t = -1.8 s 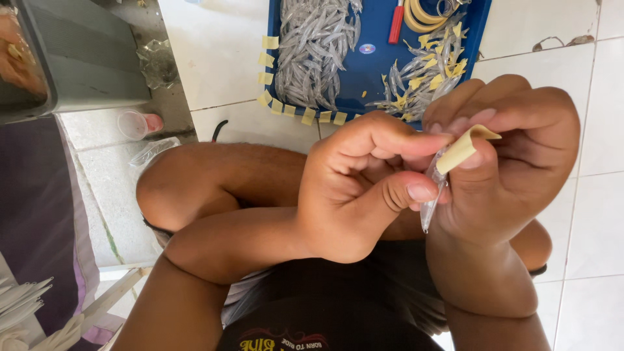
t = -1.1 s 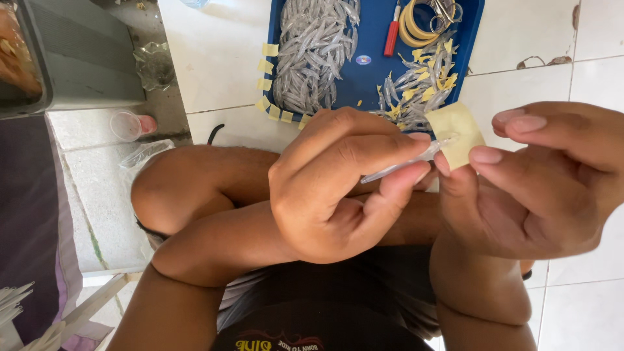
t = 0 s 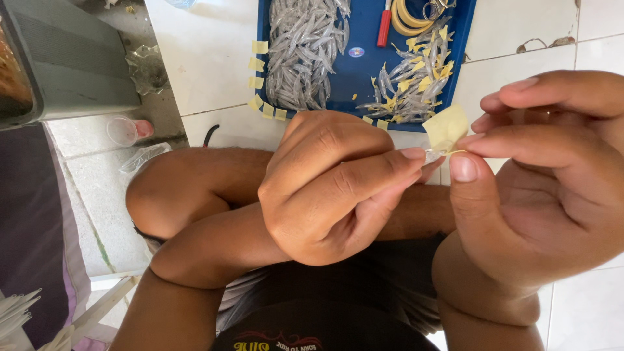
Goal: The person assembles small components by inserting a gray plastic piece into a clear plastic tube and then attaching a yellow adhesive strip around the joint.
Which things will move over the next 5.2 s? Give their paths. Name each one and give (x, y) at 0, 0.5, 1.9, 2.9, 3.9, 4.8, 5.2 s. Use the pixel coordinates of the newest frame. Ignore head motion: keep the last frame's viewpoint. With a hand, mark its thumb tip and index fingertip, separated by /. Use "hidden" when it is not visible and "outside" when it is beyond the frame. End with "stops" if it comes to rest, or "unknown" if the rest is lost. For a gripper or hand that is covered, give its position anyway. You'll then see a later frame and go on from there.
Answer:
clear plastic lure body: (425, 157) (427, 159) (420, 160) (395, 140) (402, 143) (409, 152) (414, 163)
yellow tape strip: (447, 130) (449, 130) (448, 135) (427, 115) (431, 129) (421, 150) (435, 162)
left hand: (411, 164)/(417, 156) (414, 162)/(415, 161) (418, 170)/(409, 163) (374, 135)/(388, 144) (362, 126)/(398, 137) (369, 146)/(404, 148) (370, 160)/(401, 159)
right hand: (459, 137)/(476, 136) (460, 141)/(482, 140) (455, 136)/(465, 133) (424, 142)/(419, 116) (456, 141)/(432, 126) (444, 139)/(438, 145) (448, 152)/(435, 172)

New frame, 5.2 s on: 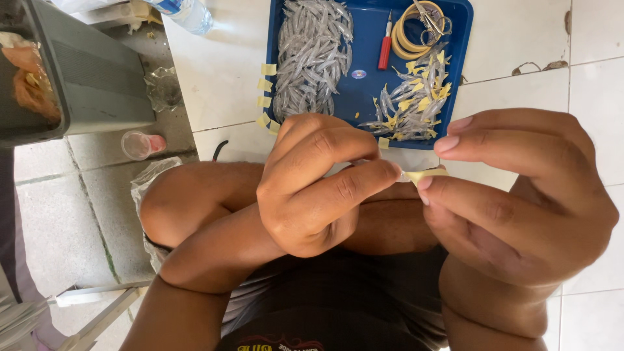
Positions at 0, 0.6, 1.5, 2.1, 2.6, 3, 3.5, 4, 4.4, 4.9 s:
clear plastic lure body: (401, 175) (396, 182) (393, 187) (387, 199) (386, 205) (376, 179) (378, 140) (396, 110) (397, 106) hidden
yellow tape strip: (423, 175) (423, 184) (416, 199) (417, 195) (407, 202) (409, 173) (408, 123) (417, 95) (420, 90) hidden
left hand: (361, 172)/(392, 172) (363, 156)/(393, 171) (371, 172)/(397, 175) (341, 184)/(383, 191) (377, 205)/(374, 213) (342, 170)/(360, 181) (364, 148)/(365, 142) (389, 118)/(387, 121) (392, 116)/(385, 112) (297, 39)/(295, 36)
right hand: (434, 167)/(424, 184) (428, 176)/(421, 196) (434, 206)/(425, 211) (417, 179)/(414, 207) (413, 199)/(415, 188) (449, 178)/(423, 119) (405, 148)/(402, 121) (423, 91)/(422, 106) (413, 106)/(409, 101) (438, 85)/(438, 88)

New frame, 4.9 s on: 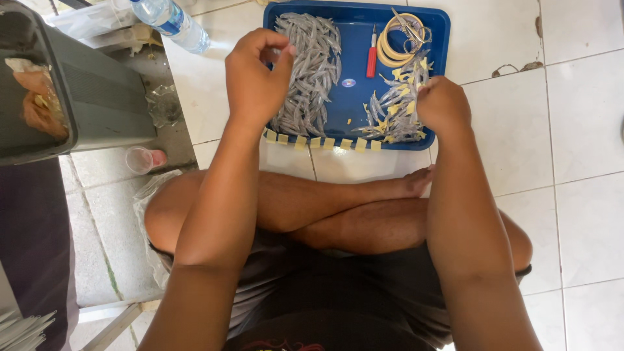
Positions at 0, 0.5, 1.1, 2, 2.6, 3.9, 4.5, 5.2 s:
clear plastic lure body: hidden hidden hidden (392, 126) (401, 148) (398, 154) (401, 171) (365, 156)
yellow tape strip: (375, 145) (374, 144) (366, 131) (415, 74) (405, 87) (393, 79) (388, 85) (372, 94)
left hand: (289, 48)/(287, 46) (307, 89)/(302, 85) (303, 99)/(299, 94) (387, 126)/(393, 110) (397, 146)/(409, 130) (396, 146)/(406, 132) (400, 162)/(404, 147) (379, 151)/(382, 135)
right hand: (423, 86)/(424, 90) (374, 145)/(376, 137) (372, 132)/(368, 129) (433, 107)/(446, 104) (434, 112)/(453, 114) (424, 113)/(445, 113) (425, 126)/(443, 118) (421, 156)/(428, 151)

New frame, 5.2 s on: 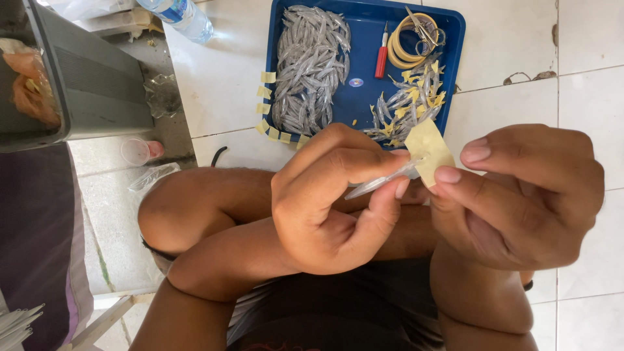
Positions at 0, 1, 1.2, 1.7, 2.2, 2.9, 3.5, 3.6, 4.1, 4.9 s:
clear plastic lure body: (382, 180) (405, 175) (405, 176) (402, 173) (400, 180) (416, 170) (407, 163) (409, 164) (410, 172) (401, 181)
yellow tape strip: (430, 152) (453, 156) (456, 162) (451, 155) (441, 158) (439, 154) (439, 158) (433, 163) (427, 171) (426, 179)
left hand: (399, 177)/(403, 159) (407, 181)/(427, 169) (409, 176)/(429, 171) (400, 172)/(426, 164) (409, 188)/(423, 181) (392, 166)/(413, 168) (378, 158)/(415, 164) (383, 158)/(417, 164) (369, 159)/(407, 168) (363, 152)/(404, 169)
right hand: (442, 181)/(449, 175) (454, 157)/(467, 159) (455, 157)/(470, 159) (454, 150)/(462, 151) (445, 157)/(459, 155) (439, 171)/(451, 169) (434, 156)/(432, 148) (435, 153)/(436, 154) (452, 163)/(432, 175) (425, 154)/(418, 189)

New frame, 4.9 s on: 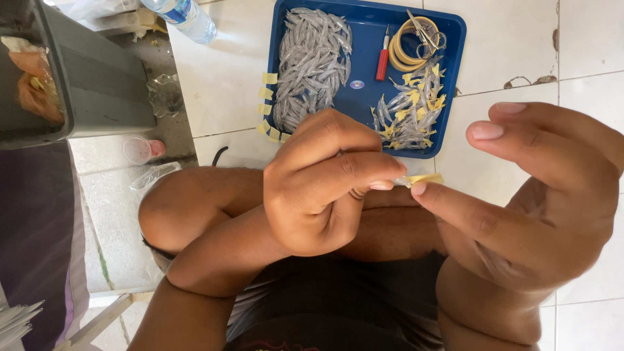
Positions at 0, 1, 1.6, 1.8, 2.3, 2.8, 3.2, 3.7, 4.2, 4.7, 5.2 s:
clear plastic lure body: (400, 181) (409, 193) (393, 161) (367, 167) (372, 175) (381, 157) (409, 148) (406, 100) hidden hidden hidden
yellow tape strip: (424, 179) (433, 185) (416, 147) (410, 145) (414, 152) (427, 165) (430, 111) (417, 56) (432, 22) hidden hidden
yellow tape strip: (377, 144) (377, 144) (377, 144) (377, 144) (377, 144) (377, 144) (377, 144) (377, 144) (377, 144) (377, 144) (349, 135)
left hand: (362, 152)/(403, 169) (370, 188)/(403, 184) (385, 164)/(391, 151) (390, 165)/(389, 148) (394, 169)/(395, 157) (393, 157)/(389, 159) (403, 137)/(413, 152) (402, 87)/(403, 112) (326, 40)/(333, 36) (283, 79)/(285, 75) (312, 109)/(307, 101)
right hand: (424, 155)/(417, 189) (413, 200)/(426, 157) (419, 152)/(424, 156) (395, 176)/(421, 156) (422, 148)/(424, 151) (438, 134)/(425, 147) (441, 108)/(423, 117) (428, 85)/(403, 43) (439, 27)/(427, 21) (400, 94)/(401, 89) (361, 141)/(360, 143)

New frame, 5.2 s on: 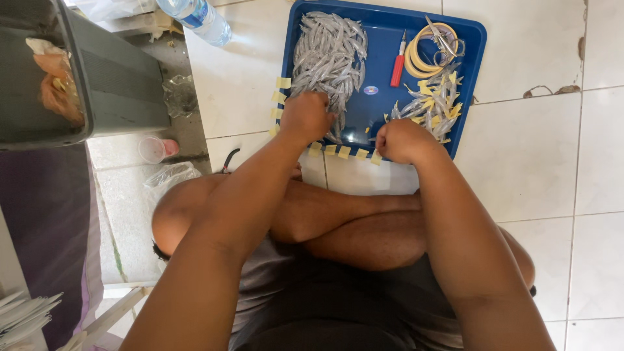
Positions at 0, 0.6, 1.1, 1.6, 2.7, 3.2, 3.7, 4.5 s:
clear plastic lure body: hidden hidden (425, 126) (419, 152) (432, 179) stops
yellow tape strip: (376, 156) (383, 94) (466, 95) (490, 155) (472, 157) (473, 154) (474, 148) (473, 147)
left hand: (331, 116)/(326, 108) (331, 97)/(332, 96) (421, 119)/(434, 99) (420, 141)/(431, 109) (433, 169)/(452, 143) (438, 167)/(455, 144) stops
right hand: (380, 150)/(379, 151) (387, 103)/(390, 91) (454, 100)/(473, 97) (501, 164)/(523, 151) (483, 165)/(501, 155) (481, 160)/(502, 151) (484, 157)/(502, 151) (479, 152)/(499, 152)

